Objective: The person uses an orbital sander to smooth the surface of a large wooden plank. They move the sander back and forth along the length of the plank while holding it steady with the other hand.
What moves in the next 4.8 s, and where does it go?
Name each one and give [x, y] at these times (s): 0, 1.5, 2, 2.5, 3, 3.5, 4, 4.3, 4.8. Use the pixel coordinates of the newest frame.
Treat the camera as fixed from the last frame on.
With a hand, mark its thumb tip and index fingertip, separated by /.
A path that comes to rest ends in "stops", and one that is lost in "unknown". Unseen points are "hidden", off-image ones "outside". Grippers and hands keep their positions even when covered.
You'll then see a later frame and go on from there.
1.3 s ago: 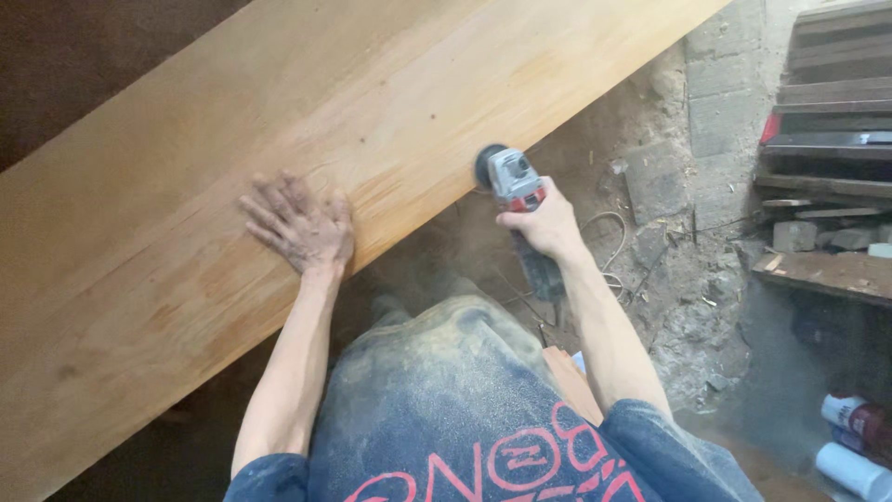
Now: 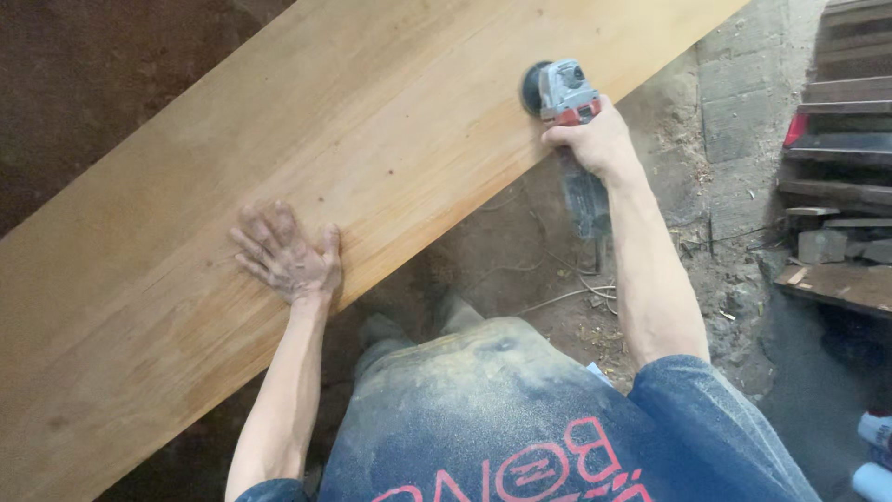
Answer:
grey and red power sander: [576, 137] [463, 211] [367, 284] [461, 250] [427, 313] [521, 251] [427, 303] [491, 247] [431, 268]
left hand: [335, 230]/[277, 201] [338, 229]/[295, 203] [257, 270]/[212, 249] [272, 271]/[211, 251] [301, 247]/[245, 229] [308, 247]/[254, 223] [301, 249]/[259, 225] [298, 249]/[259, 226] [293, 264]/[260, 243]
right hand: [546, 139]/[574, 109] [431, 222]/[463, 172] [343, 305]/[372, 246] [436, 255]/[463, 221] [407, 328]/[427, 278] [494, 256]/[518, 229] [405, 318]/[427, 272] [462, 249]/[476, 224] [405, 281]/[430, 237]

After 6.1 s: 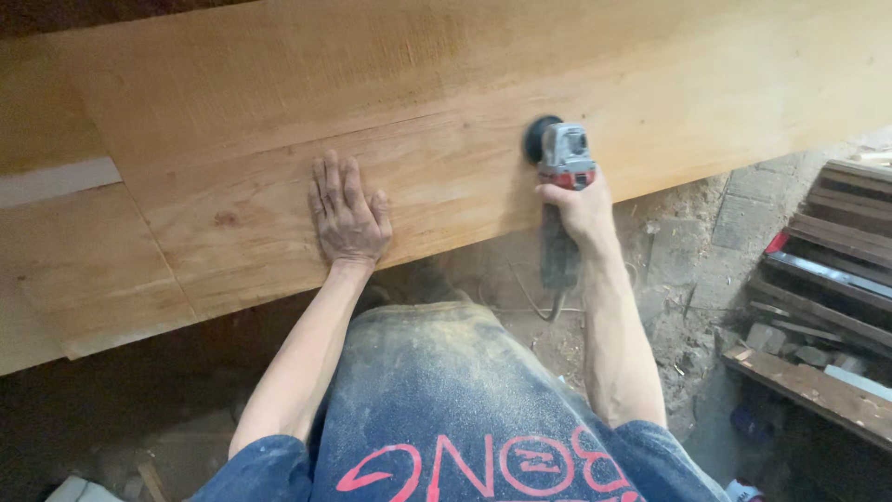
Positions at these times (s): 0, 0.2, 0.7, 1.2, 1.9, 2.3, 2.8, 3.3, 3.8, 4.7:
grey and red power sander: [562, 194] [482, 225] [600, 220] [517, 260] [665, 229] [534, 238] [437, 281] [534, 271] [508, 263] [551, 191]
left hand: [380, 194]/[349, 160] [381, 192]/[351, 158] [392, 195]/[363, 161] [389, 194]/[360, 156] [382, 202]/[358, 164] [370, 197]/[353, 163] [340, 208]/[316, 172] [349, 209]/[319, 173] [345, 207]/[322, 173] [329, 197]/[296, 165]
right hand: [540, 191]/[552, 170] [464, 232]/[493, 195] [580, 218]/[599, 198] [502, 272]/[526, 236] [644, 228]/[657, 210] [514, 242]/[542, 212] [419, 298]/[440, 244] [514, 270]/[535, 249] [483, 266]/[511, 239] [527, 192]/[534, 173]

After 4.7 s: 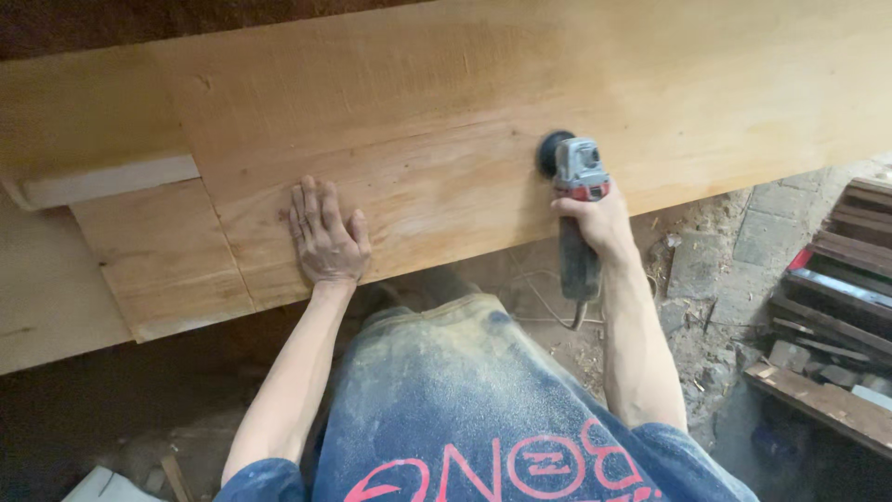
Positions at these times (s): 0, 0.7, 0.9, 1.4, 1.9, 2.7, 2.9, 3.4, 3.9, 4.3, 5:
grey and red power sander: [580, 206] [444, 230] [522, 205] [550, 187] [399, 207] [630, 173] [529, 201] [553, 224] [514, 192] [404, 176] [579, 143]
left hand: [357, 214]/[326, 184] [357, 211]/[326, 182] [363, 215]/[325, 184] [362, 217]/[326, 186] [358, 218]/[319, 188] [368, 224]/[343, 188] [359, 219]/[340, 187] [365, 213]/[333, 180] [357, 200]/[315, 165] stops
right hand: [556, 208]/[562, 188] [427, 241]/[452, 199] [501, 212]/[526, 182] [528, 184]/[539, 164] [379, 221]/[409, 174] [609, 166]/[618, 146] [510, 206]/[534, 175] [530, 233]/[558, 202] [489, 190]/[504, 173] [382, 177]/[408, 148] [559, 137]/[563, 123]

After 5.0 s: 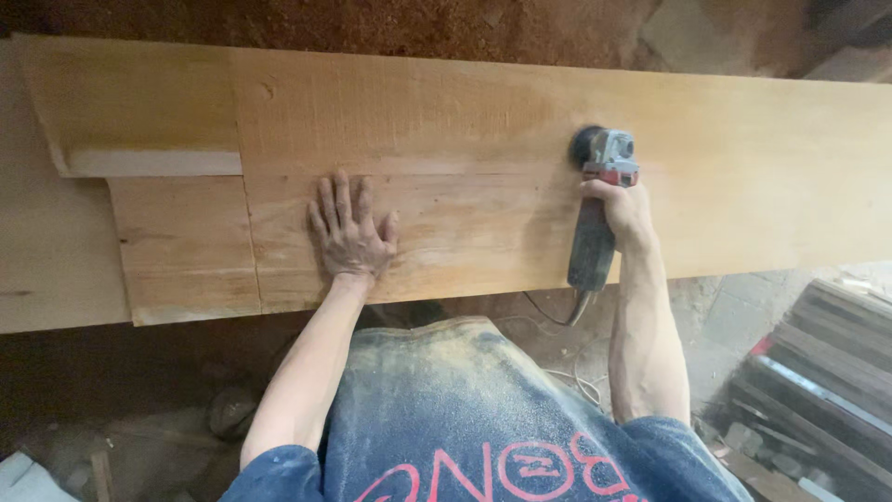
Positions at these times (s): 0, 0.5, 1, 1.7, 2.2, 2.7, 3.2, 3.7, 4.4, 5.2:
grey and red power sander: [602, 195] [415, 194] [587, 202] [482, 182] [460, 156] [596, 139] [509, 130] [394, 123] [634, 136] [392, 177]
left hand: [392, 214]/[363, 177] [380, 210]/[349, 179] [409, 230]/[394, 174] [401, 230]/[378, 181] [398, 231]/[369, 186] [401, 235]/[376, 190] [403, 235]/[375, 190] [404, 231]/[376, 190] [393, 230]/[364, 187] [382, 217]/[342, 178]
right hand: [585, 187]/[590, 176] [394, 200]/[423, 166] [565, 195]/[568, 176] [458, 184]/[472, 168] [436, 153]/[468, 130] [576, 124]/[588, 113] [483, 118]/[497, 99] [361, 121]/[399, 86] [611, 121]/[627, 107] [369, 184]/[402, 144]

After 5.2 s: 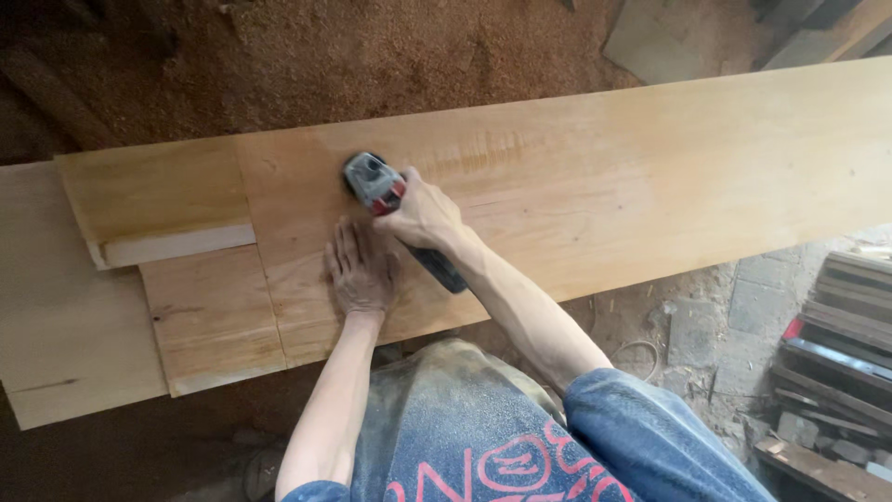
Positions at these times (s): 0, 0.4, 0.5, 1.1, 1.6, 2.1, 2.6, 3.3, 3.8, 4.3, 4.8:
grey and red power sander: [399, 216] [562, 215] [581, 211] [449, 213] [585, 188] [525, 236] [570, 231] [480, 226] [506, 204] [557, 177] [370, 192]
left hand: [393, 253]/[354, 223] [394, 254]/[360, 221] [394, 254]/[362, 221] [397, 255]/[369, 222] [395, 255]/[367, 221] [397, 252]/[372, 221] [398, 252]/[373, 222] [399, 251]/[364, 217] [400, 252]/[366, 222] stops
right hand: [379, 225]/[404, 186] [539, 211]/[551, 192] [559, 204]/[567, 189] [429, 217]/[457, 179] [564, 181]/[579, 163] [503, 233]/[522, 211] [550, 228]/[572, 204] [461, 228]/[484, 199] [486, 206]/[493, 194] [535, 169]/[544, 154] [351, 195]/[377, 148]

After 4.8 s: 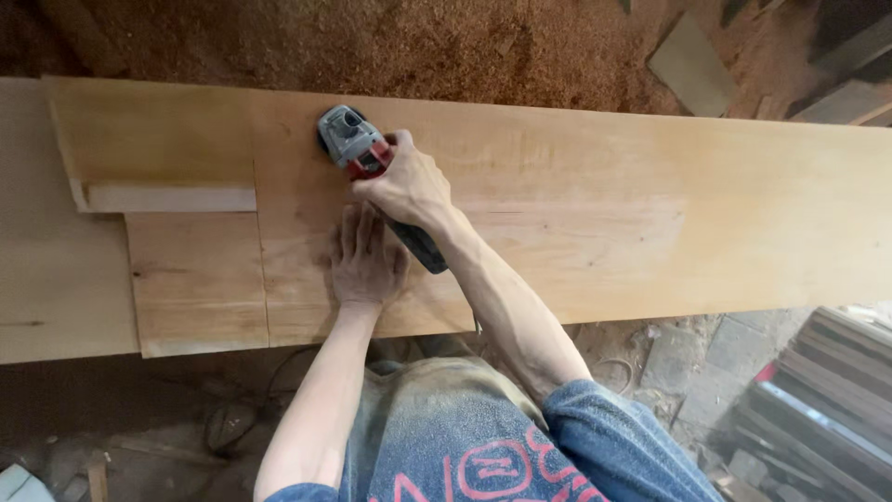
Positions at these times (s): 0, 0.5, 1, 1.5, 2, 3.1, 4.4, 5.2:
grey and red power sander: [379, 180] [519, 151] [645, 173] [498, 233] [530, 270] [573, 309] [607, 304] [603, 295]
right hand: [358, 181]/[393, 133] [499, 144]/[533, 124] [630, 153]/[642, 148] [476, 227]/[510, 201] [510, 266]/[542, 246] [555, 306]/[585, 290] [590, 297]/[607, 284] [583, 286]/[596, 271]

